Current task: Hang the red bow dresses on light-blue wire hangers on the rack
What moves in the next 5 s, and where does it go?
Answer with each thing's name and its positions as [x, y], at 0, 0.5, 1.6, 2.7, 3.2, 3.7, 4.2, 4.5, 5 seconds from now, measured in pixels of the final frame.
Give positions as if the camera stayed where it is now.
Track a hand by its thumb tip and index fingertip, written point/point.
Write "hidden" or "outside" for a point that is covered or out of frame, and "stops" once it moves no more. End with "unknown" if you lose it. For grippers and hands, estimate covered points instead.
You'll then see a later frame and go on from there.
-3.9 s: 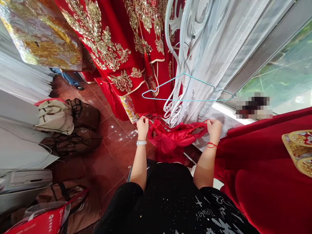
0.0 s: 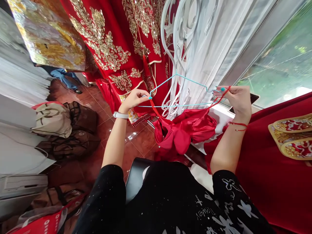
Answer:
red bow dress: [183, 132] [173, 133] [171, 134] [172, 131] [173, 131] [174, 131] [181, 129] [182, 127] [178, 127]
left hand: [152, 99]/[150, 100] [152, 98]/[152, 100] [142, 118]/[141, 124] [154, 106]/[152, 99] [153, 102]/[151, 98] [152, 101]/[149, 98] [154, 101]/[149, 98] stops
right hand: [215, 88]/[217, 93] [208, 91]/[207, 88] [156, 101]/[154, 104] [159, 105]/[158, 106] [199, 127]/[200, 128] [208, 120]/[207, 122] [225, 102]/[228, 100] [219, 87]/[219, 86] [208, 89]/[208, 87]

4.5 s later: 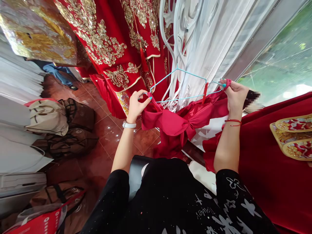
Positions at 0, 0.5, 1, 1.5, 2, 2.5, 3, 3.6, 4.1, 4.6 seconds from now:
red bow dress: [181, 125] [177, 126] [177, 124] [169, 126] [168, 123] [169, 124] [174, 125] [177, 123] [180, 122] [178, 120]
light-blue wire hanger: [179, 86] [179, 86] [179, 84] [178, 85] [179, 84] [181, 84] [179, 83] [175, 85] [174, 85] [173, 85]
left hand: [152, 98]/[148, 95] [153, 99]/[149, 96] [153, 100]/[149, 93] [146, 112]/[142, 108] [141, 105]/[140, 102] [157, 98]/[155, 93] [166, 96]/[165, 85] [196, 100]/[196, 97] [197, 101]/[199, 100] [195, 102]/[193, 104]
right hand: [220, 83]/[221, 82] [209, 86]/[209, 83] [203, 88]/[204, 82] [149, 106]/[150, 101] [148, 106]/[154, 107] [152, 105]/[155, 107] [209, 100]/[215, 92] [213, 104]/[212, 104] [223, 90]/[223, 91] [214, 94]/[219, 97]

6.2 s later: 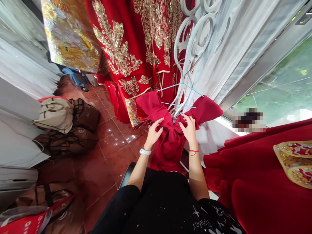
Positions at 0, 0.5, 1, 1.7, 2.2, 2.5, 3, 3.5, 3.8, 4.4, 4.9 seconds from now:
red bow dress: [172, 135] [173, 135] [174, 136] [174, 137] [173, 137] [171, 143] [172, 143] [170, 145] [170, 145] [171, 149] [172, 146]
left hand: [162, 128]/[164, 120] [157, 106]/[154, 97] [152, 102]/[154, 94] [149, 101]/[152, 96] [138, 113]/[142, 107] [144, 121]/[147, 120] [149, 127]/[150, 129] [152, 131]/[149, 127] [147, 133]/[146, 128] [143, 137]/[146, 138] [147, 132]/[148, 134]
right hand: [181, 123]/[180, 116] [199, 106]/[206, 98] [204, 104]/[205, 100] [208, 103]/[206, 98] [212, 111]/[207, 105] [202, 120]/[200, 118] [203, 126]/[200, 125] unknown

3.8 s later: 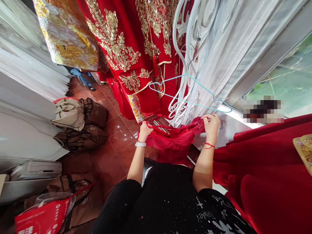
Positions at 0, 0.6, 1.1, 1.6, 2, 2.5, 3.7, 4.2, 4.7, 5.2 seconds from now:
red bow dress: [175, 140] [176, 144] [177, 141] [178, 140] [169, 139] [166, 140] [173, 137] [172, 134] [182, 134] [180, 136]
light-blue wire hanger: [188, 91] [188, 91] [188, 91] [188, 91] [188, 91] [181, 91] [186, 93] stops
left hand: [151, 129]/[149, 124] [147, 132]/[150, 133] [151, 128]/[152, 130] [155, 118]/[157, 114] [149, 115]/[148, 111] [147, 113]/[145, 107] [155, 95]/[155, 98] [157, 95]/[156, 98] [156, 95]/[156, 99] [158, 98]/[159, 101]
right hand: [206, 119]/[201, 118] [205, 120]/[201, 118] [210, 121]/[204, 121] [215, 124]/[215, 128] [204, 114]/[204, 117] [191, 106]/[191, 106] [195, 104]/[196, 108] [198, 105]/[199, 108] [228, 98]/[225, 100] [218, 100]/[218, 100]

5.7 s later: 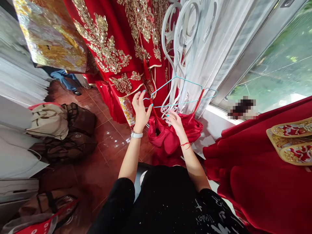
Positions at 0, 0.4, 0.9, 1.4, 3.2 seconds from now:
red bow dress: [173, 133] [171, 139] [169, 142] [171, 137] [170, 133]
left hand: [152, 105]/[146, 96] [154, 148]/[154, 149] [141, 149]/[139, 145] [152, 144]/[159, 139] [160, 108]/[162, 102]
right hand: [169, 116]/[170, 113] [155, 108]/[150, 113] [157, 110]/[152, 110] [157, 108]/[154, 112] [199, 129]/[198, 129]

